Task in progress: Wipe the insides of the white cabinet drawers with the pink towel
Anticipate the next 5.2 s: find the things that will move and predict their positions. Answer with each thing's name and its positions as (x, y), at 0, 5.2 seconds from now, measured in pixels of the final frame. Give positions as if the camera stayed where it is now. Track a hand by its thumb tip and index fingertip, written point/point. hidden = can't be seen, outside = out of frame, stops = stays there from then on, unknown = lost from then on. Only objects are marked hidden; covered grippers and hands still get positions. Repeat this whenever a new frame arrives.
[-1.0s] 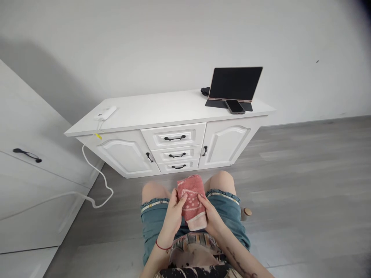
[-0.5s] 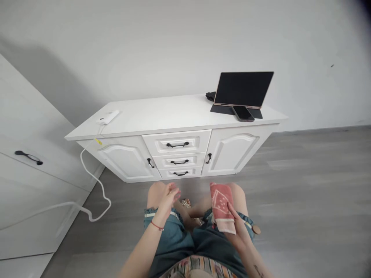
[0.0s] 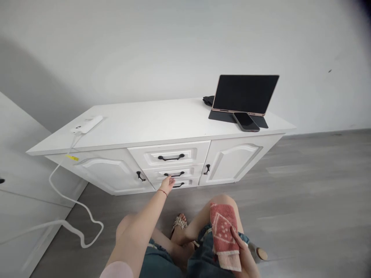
pink patterned towel: (225, 234) (192, 205)
white drawer with black handle: (174, 173) (175, 214)
left hand: (169, 173)/(171, 173) (174, 219)/(170, 223)
right hand: (226, 229)/(221, 230) (204, 219)/(193, 203)

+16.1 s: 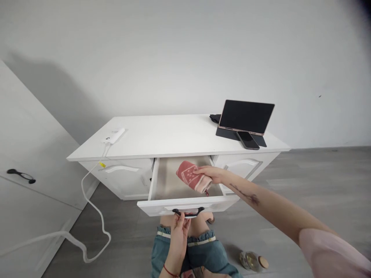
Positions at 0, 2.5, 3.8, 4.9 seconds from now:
pink patterned towel: (193, 177) (188, 185) (198, 188) (202, 194)
right hand: (192, 172)/(191, 175) (195, 187)/(185, 185) (207, 190)/(198, 188) (205, 208)/(204, 190)

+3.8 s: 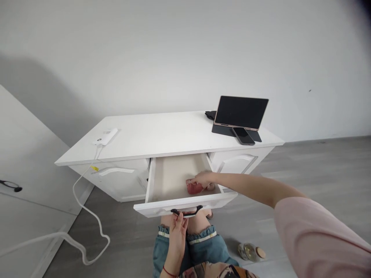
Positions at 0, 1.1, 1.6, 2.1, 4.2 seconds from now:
pink patterned towel: (196, 186) (199, 192) (141, 206) (178, 207) (187, 213)
right hand: (205, 188)/(196, 186) (204, 206)/(202, 188) (150, 215)/(140, 206) (182, 218)/(177, 212) (197, 215)/(190, 208)

